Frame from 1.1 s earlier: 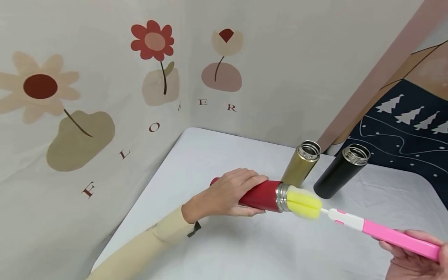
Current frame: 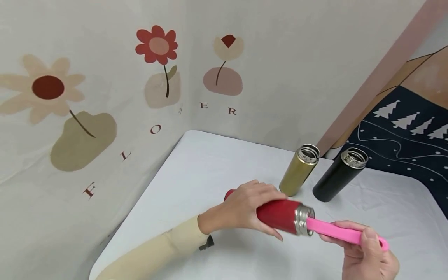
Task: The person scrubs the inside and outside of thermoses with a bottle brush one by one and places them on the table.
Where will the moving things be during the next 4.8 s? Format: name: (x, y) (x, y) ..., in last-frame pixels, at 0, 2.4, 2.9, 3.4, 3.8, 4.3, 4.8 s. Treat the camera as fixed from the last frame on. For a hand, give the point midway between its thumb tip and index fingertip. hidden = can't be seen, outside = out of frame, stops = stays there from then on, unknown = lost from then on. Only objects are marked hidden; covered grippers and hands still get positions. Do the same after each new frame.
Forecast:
red thermos: (272, 212) (255, 198) (254, 197) (252, 193) (250, 194) (255, 205) (252, 200)
pink-handled yellow sponge bottle brush: (311, 225) hidden hidden hidden (361, 229) (367, 216) hidden
left hand: (277, 219) (252, 201) (251, 199) (249, 196) (245, 196) (247, 207) (247, 203)

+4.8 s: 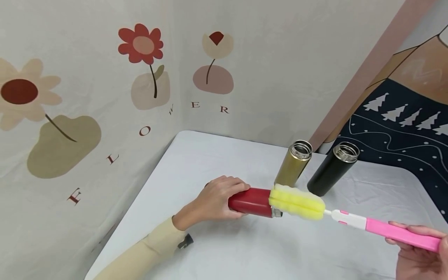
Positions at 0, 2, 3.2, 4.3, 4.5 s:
red thermos: (246, 200) (241, 183) (233, 161) (221, 153) (216, 149)
left hand: (242, 203) (239, 179) (215, 141) (211, 135) (205, 131)

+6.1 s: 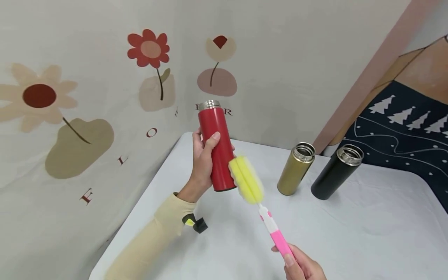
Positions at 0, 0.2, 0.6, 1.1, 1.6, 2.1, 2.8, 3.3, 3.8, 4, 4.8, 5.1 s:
red thermos: (218, 147) (216, 143) (233, 160) (242, 166) (221, 146) (231, 159) (236, 169) (227, 160) (216, 147) (221, 150) (236, 166) (231, 162)
pink-handled yellow sponge bottle brush: (271, 226) (273, 229) (269, 207) (276, 196) (271, 228) (272, 221) (266, 193) (260, 207) (267, 232) (267, 233) (266, 196) (265, 197)
left hand: (209, 130) (209, 129) (229, 145) (237, 150) (206, 126) (218, 138) (229, 150) (215, 141) (204, 132) (207, 133) (233, 151) (225, 148)
right hand: (271, 251) (272, 256) (266, 230) (269, 218) (267, 255) (269, 249) (259, 215) (256, 231) (261, 261) (261, 261) (259, 219) (259, 219)

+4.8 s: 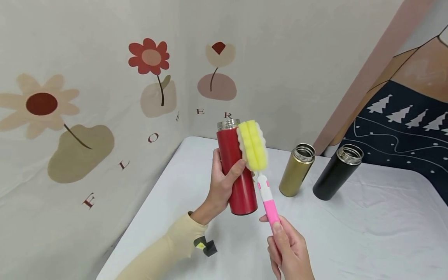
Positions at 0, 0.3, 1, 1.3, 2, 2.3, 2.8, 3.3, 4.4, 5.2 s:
red thermos: (237, 168) (232, 164) (213, 152) (233, 164) (238, 178) (230, 173) (208, 151) (215, 152) (210, 154) (211, 155)
pink-handled yellow sponge bottle brush: (267, 198) (267, 198) (268, 233) (270, 220) (270, 197) (279, 184) (305, 189) (313, 201) (315, 206) (312, 215)
left hand: (233, 153) (226, 150) (205, 136) (215, 142) (235, 158) (227, 154) (198, 137) (203, 138) (190, 137) (192, 142)
right hand: (261, 220) (261, 221) (263, 259) (265, 247) (263, 219) (279, 211) (323, 208) (347, 205) (357, 214) (355, 222)

